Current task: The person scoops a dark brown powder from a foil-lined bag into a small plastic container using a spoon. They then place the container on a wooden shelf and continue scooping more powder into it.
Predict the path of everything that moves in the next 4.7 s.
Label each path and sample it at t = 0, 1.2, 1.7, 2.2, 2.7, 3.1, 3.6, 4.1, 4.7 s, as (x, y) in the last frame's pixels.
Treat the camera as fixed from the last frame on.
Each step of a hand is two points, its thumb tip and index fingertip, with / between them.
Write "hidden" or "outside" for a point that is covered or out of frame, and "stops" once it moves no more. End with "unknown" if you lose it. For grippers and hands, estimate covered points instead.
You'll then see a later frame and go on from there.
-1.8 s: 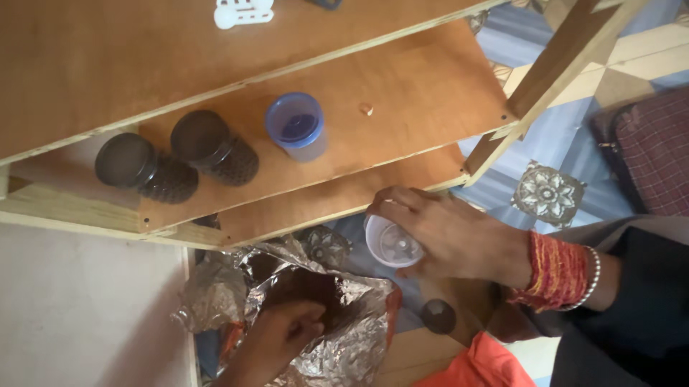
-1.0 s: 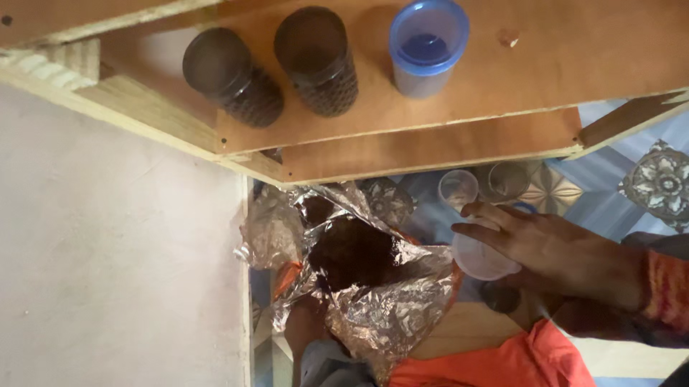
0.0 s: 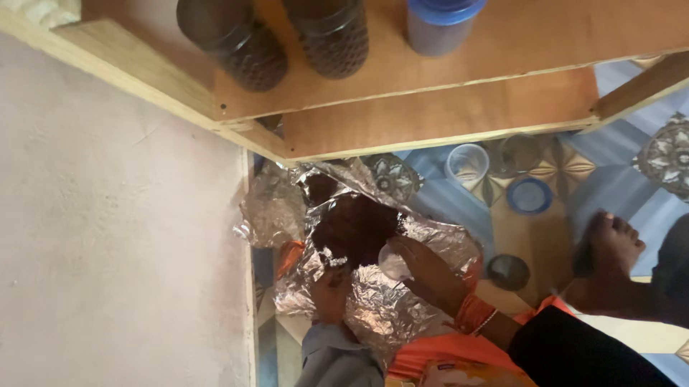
small clear plastic container: (395, 261) (390, 250) (392, 249) (395, 248) (398, 249) (407, 249) (408, 250) (392, 254) (447, 291)
dark plastic measuring spoon: hidden hidden (346, 264) (351, 266) (351, 265) (356, 263) (361, 261) (354, 267) (405, 286)
left hand: (347, 277)/(344, 270) (324, 269)/(319, 269) (346, 271)/(342, 264) (350, 274)/(347, 264) (353, 269)/(349, 264) (345, 281)/(340, 278) (353, 269)/(353, 261) (340, 278)/(339, 269) (339, 322)/(370, 296)
right hand: (404, 281)/(393, 242) (388, 268)/(390, 224) (391, 269)/(393, 223) (395, 268)/(394, 218) (399, 269)/(399, 220) (403, 266)/(403, 223) (405, 268)/(406, 225) (391, 273)/(388, 224) (448, 338)/(419, 217)

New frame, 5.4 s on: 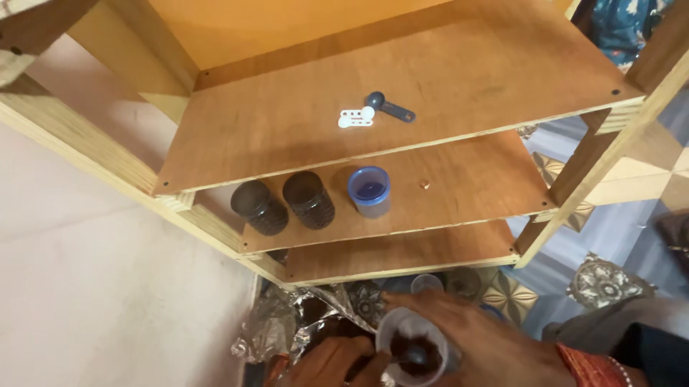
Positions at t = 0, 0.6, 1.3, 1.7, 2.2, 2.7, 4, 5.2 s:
small clear plastic container: (415, 346) (410, 344) (410, 345) (413, 339) (412, 337) (413, 340) (411, 342) (422, 333)
dark plastic measuring spoon: (408, 356) (400, 332) (402, 330) (405, 334) (403, 332) (404, 337) (400, 336) (298, 308)
left hand: (373, 376)/(380, 358) (382, 369)/(384, 347) (384, 364)/(387, 347) (387, 369)/(390, 352) (382, 370)/(389, 353) (386, 372)/(390, 356) (381, 373)/(385, 353) (275, 337)/(274, 318)
right hand: (418, 386)/(390, 290) outside/(389, 288) outside/(391, 290) outside/(396, 280) outside/(391, 282) (409, 379)/(391, 285) outside/(392, 272) (419, 384)/(410, 268)

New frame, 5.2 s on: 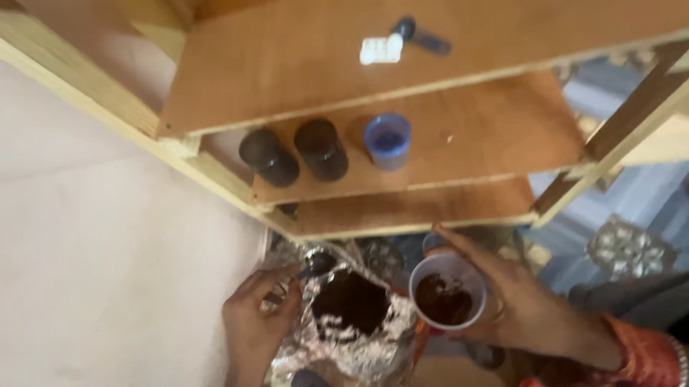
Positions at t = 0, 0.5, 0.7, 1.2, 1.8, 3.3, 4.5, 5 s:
small clear plastic container: (448, 291) (443, 301) (450, 319) (442, 316) (441, 310) (420, 316) (444, 330) (436, 318)
dark plastic measuring spoon: (313, 266) hidden hidden hidden hidden (377, 302) hidden hidden
left hand: (290, 294)/(289, 275) (309, 327)/(307, 324) (322, 318)/(319, 316) (330, 323)/(329, 319) (323, 333)/(320, 327) (343, 317)/(343, 303) (325, 321)/(323, 321) (343, 331)/(340, 327)
right hand: (442, 342)/(437, 225) (447, 336)/(427, 251) (470, 333)/(440, 277) (456, 316)/(424, 276) (456, 327)/(424, 269) (429, 350)/(400, 261) (456, 330)/(436, 292) (439, 342)/(424, 285)

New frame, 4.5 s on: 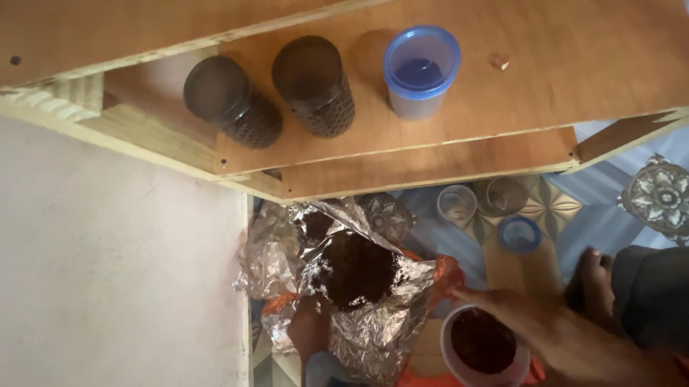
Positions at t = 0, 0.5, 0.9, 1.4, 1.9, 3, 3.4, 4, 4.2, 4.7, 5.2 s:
small clear plastic container: (484, 345) (482, 343) (479, 345) (477, 336) (477, 331) (481, 347) outside outside outside (500, 335) (490, 326)
dark plastic measuring spoon: hidden hidden (342, 292) (331, 302) hidden (329, 307) (410, 362) outside (498, 357) (390, 307) (357, 291)
left hand: (324, 298)/(322, 297) (344, 304)/(341, 299) (339, 304)/(337, 298) (328, 312)/(325, 307) (338, 316)/(336, 310) (312, 323)/(314, 319) outside/(372, 371) outside outside/(457, 377) (320, 302)/(321, 299) (344, 287)/(349, 286)
right hand: (502, 347)/(473, 291) (490, 383)/(462, 289) (487, 384)/(461, 297) (481, 376)/(453, 283) (480, 375)/(454, 276) outside/(453, 284) outside/(473, 321) outside/(562, 345) outside/(536, 321) outside/(481, 275) (493, 371)/(470, 275)

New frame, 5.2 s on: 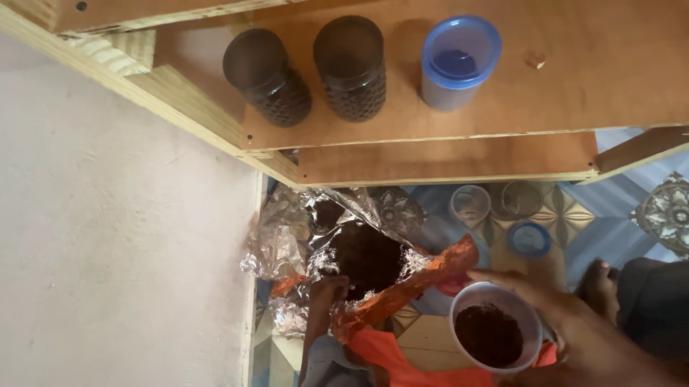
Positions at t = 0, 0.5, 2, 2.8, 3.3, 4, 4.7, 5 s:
small clear plastic container: (494, 328) (500, 331) (484, 317) outside outside (581, 367) outside outside
dark plastic measuring spoon: (353, 288) hidden (336, 291) (557, 377) outside outside outside outside
left hand: (340, 283)/(345, 282) (326, 291)/(330, 289) (320, 290)/(324, 285) outside outside outside outside outside
right hand: (496, 373)/(476, 275) (505, 375)/(478, 278) (492, 360)/(466, 272) outside/(560, 324) outside/(582, 301) outside/(572, 268) outside/(559, 325) outside/(565, 313)

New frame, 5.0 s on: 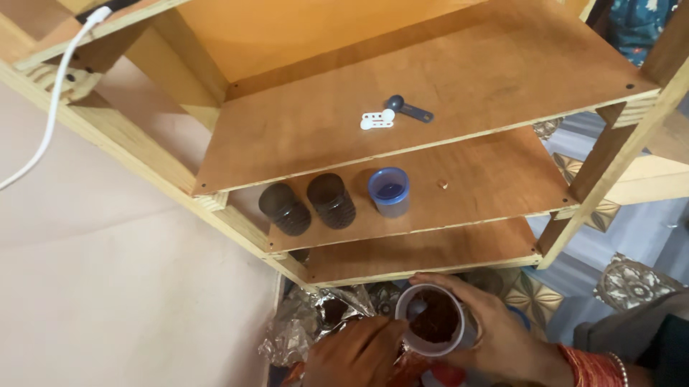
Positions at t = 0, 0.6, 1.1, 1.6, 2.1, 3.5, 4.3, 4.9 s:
small clear plastic container: (432, 319) (445, 312) (442, 321) (441, 316) (435, 317) (429, 364) (428, 341) (428, 313)
dark plastic measuring spoon: (415, 310) (426, 324) (434, 335) (432, 328) (423, 320) hidden (349, 319) (407, 244)
left hand: (400, 338)/(401, 320) (391, 342)/(391, 332) (411, 351)/(417, 339) (401, 356)/(411, 333) (398, 352)/(404, 332) (357, 358)/(358, 349) (362, 316)/(352, 284) (373, 250)/(347, 192)
right hand: (429, 355)/(418, 277) (444, 342)/(427, 270) (445, 365)/(427, 280) (443, 362)/(426, 268) (438, 363)/(423, 272) outside/(405, 326) (429, 383)/(412, 291) (430, 356)/(422, 268)

